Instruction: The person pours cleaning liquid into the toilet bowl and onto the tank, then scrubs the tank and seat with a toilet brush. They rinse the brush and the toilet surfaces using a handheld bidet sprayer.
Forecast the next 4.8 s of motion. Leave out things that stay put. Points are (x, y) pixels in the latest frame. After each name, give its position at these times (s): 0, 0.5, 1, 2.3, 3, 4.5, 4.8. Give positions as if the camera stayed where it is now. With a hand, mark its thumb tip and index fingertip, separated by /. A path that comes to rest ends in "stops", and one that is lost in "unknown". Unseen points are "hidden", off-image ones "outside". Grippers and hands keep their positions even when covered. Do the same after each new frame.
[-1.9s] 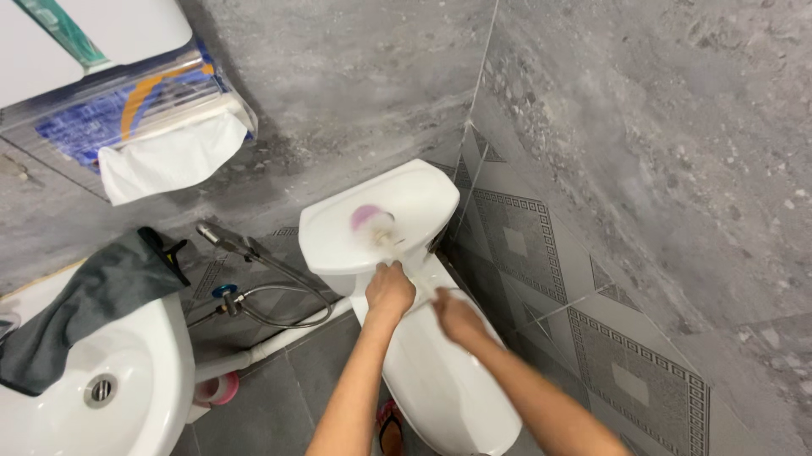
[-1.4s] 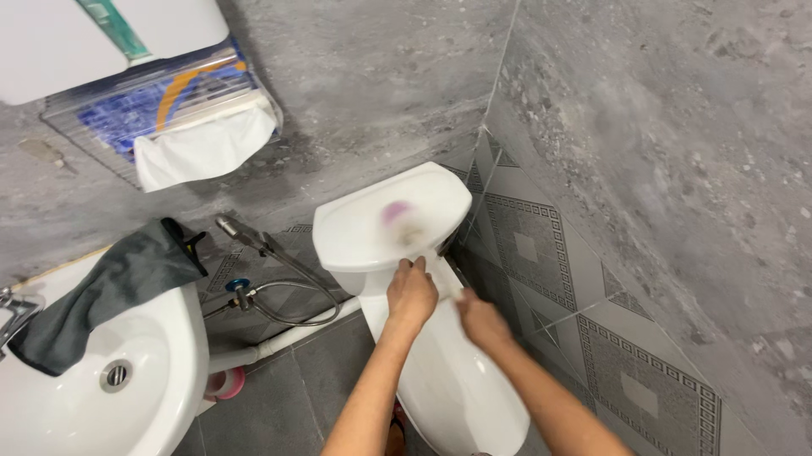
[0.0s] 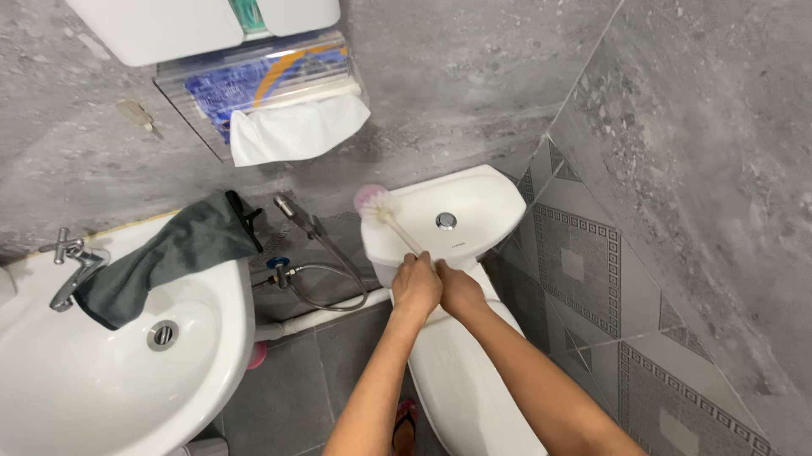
white toilet brush with pink and white bristles: (415, 250) (403, 246) (456, 268) (490, 252) (532, 247) (486, 226) (466, 216)
left hand: (430, 271)/(426, 261) (411, 272)/(406, 262) (436, 277)/(432, 266) (460, 271)/(457, 258) (482, 264)/(479, 251) (504, 307)/(509, 237) (485, 273)/(477, 235)
right hand: (439, 283)/(441, 274) (421, 269)/(428, 267) (468, 294)/(477, 290) (500, 273)/(506, 279) (536, 271)/(542, 272) (479, 216)/(471, 223) (462, 202)/(465, 198)

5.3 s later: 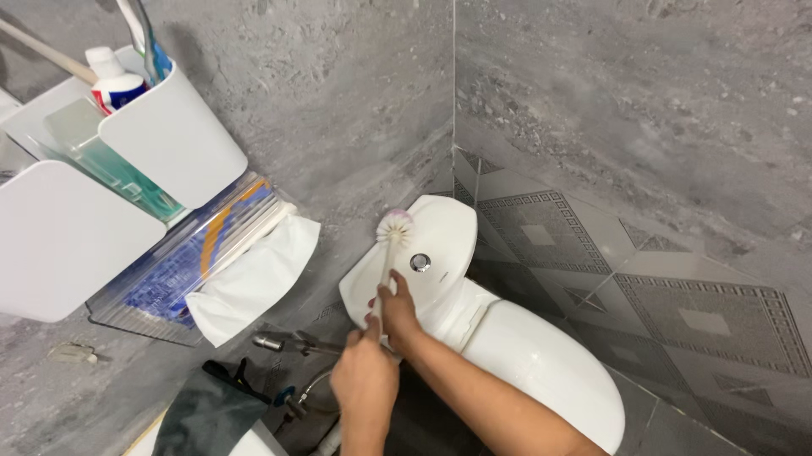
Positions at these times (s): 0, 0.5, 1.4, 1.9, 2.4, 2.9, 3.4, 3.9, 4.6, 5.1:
white toilet brush with pink and white bristles: (386, 281) (391, 260) (335, 297) (343, 298) (393, 308) (427, 296) (451, 330) (477, 337) (454, 340) (431, 344)
left hand: (382, 349)/(371, 317) (374, 313)/(373, 286) (297, 357)/(308, 333) (303, 375)/(313, 343) (363, 385)/(366, 346) (413, 376)/(406, 336) (448, 376)/(442, 344) (465, 339)/(452, 315) (459, 339)/(449, 327) (441, 355)/(427, 344)
right hand: (382, 287)/(388, 272) (387, 262)/(386, 256) (334, 299)/(334, 295) (342, 311)/(343, 303) (391, 308)/(391, 298) (420, 310)/(431, 289) (452, 338)/(454, 328) (482, 351)/(484, 340) (484, 367)/(482, 349) (463, 369)/(463, 347)

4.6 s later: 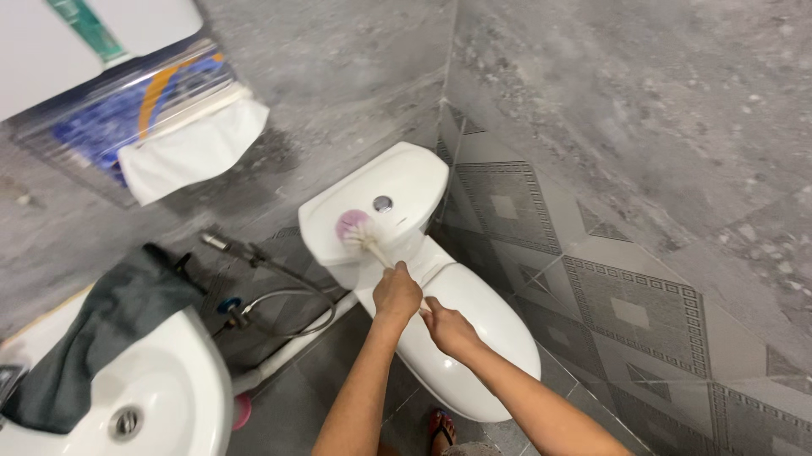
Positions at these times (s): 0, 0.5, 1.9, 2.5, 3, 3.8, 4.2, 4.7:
white toilet brush with pink and white bristles: (405, 284) (383, 283) (412, 307) (417, 291) (421, 283) (407, 307) (400, 308) (394, 323)
left hand: (409, 282)/(402, 271) (388, 292)/(379, 282) (412, 306)/(402, 290) (418, 290)/(410, 277) (419, 290)/(413, 275) (405, 292)/(399, 279) (396, 295)/(391, 282) (394, 309)/(390, 294)
right hand: (426, 311)/(430, 298) (406, 310)/(412, 293) (412, 311)/(397, 315) (418, 290)/(405, 297) (421, 285)/(409, 290) (405, 313)/(390, 324) (390, 325)/(381, 322) (385, 337)/(379, 330)

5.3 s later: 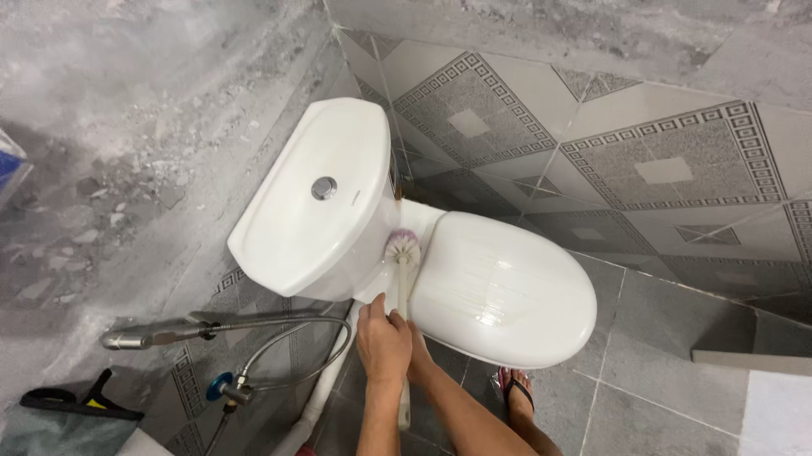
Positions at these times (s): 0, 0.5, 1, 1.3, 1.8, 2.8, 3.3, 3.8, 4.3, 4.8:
white toilet brush with pink and white bristles: (402, 323) (406, 314) (403, 321) (401, 316) (402, 320) (474, 296) (470, 212) (451, 189) (442, 204) (443, 221)
left hand: (393, 312)/(382, 295) (393, 320)/(379, 305) (388, 332)/(372, 321) (385, 334)/(370, 325) (386, 335)/(369, 325) (428, 306)/(410, 300) (464, 256)/(448, 260) (448, 250)/(432, 254) (451, 246)/(434, 255) (442, 248)/(424, 260)
right hand: (377, 335)/(377, 334) (386, 335)/(391, 325) (398, 316)/(389, 328) (398, 326)/(389, 337) (397, 338)/(389, 346) (501, 312)/(503, 301) (485, 211)/(490, 198) (473, 183)/(476, 167) (460, 198)/(466, 184) (456, 217)/(460, 205)

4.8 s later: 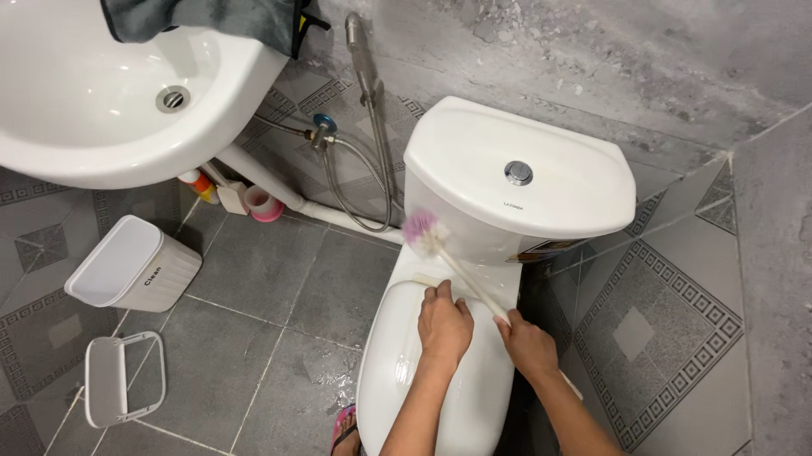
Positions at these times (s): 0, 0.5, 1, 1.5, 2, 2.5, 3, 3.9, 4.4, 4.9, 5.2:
white toilet brush with pink and white bristles: (491, 304) (491, 304) (478, 291) (514, 314) (516, 321) (524, 302) (546, 322) (552, 340) (473, 348) (471, 325) (481, 322)
left hand: (460, 301)/(445, 283) (455, 302)/(442, 284) (453, 303)/(439, 286) (459, 310)/(447, 291) (468, 316)/(457, 297) (465, 316)/(455, 298) (468, 314)/(458, 294) (472, 317)/(466, 296) (469, 329)/(468, 308) (447, 318)/(446, 296) (460, 313)/(460, 294)
right hand: (497, 318)/(511, 322) (492, 312)/(507, 321) (478, 296)/(491, 302) (523, 338)/(540, 352) (523, 340)/(538, 353) (533, 318)/(550, 323) (556, 346)/(572, 351) (559, 364)/(576, 376) (468, 390)/(452, 410) (465, 334)/(434, 334) (480, 327)/(451, 324)

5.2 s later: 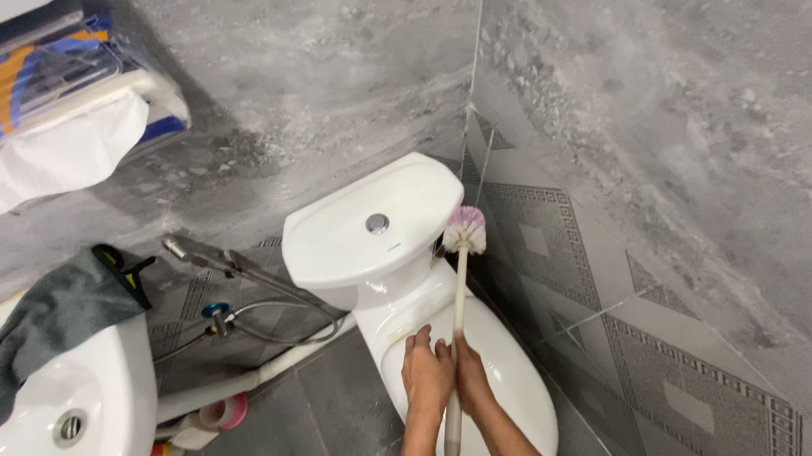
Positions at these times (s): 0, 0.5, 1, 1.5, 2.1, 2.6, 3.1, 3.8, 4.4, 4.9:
white toilet brush with pink and white bristles: (458, 326) (482, 288) (384, 335) (331, 372) (335, 351) (328, 346) (368, 370) (388, 373) (441, 383) (395, 391)
left hand: (438, 342)/(425, 329) (411, 345)/(402, 327) (355, 374)/(350, 353) (330, 394)/(339, 384) (328, 368)/(321, 351) (321, 361)/(318, 343) (366, 380)/(363, 369) (392, 384)/(392, 366) (439, 385)/(434, 380) (394, 418)/(391, 399)
right hand: (461, 329)/(444, 348) (481, 305)/(487, 321) (388, 371)/(407, 373) (349, 404)/(357, 397) (351, 369)/(347, 363) (339, 365)/(336, 361) (380, 389)/(385, 379) (404, 394)/(407, 382) (450, 398)/(442, 403) (329, 341)/(334, 327)

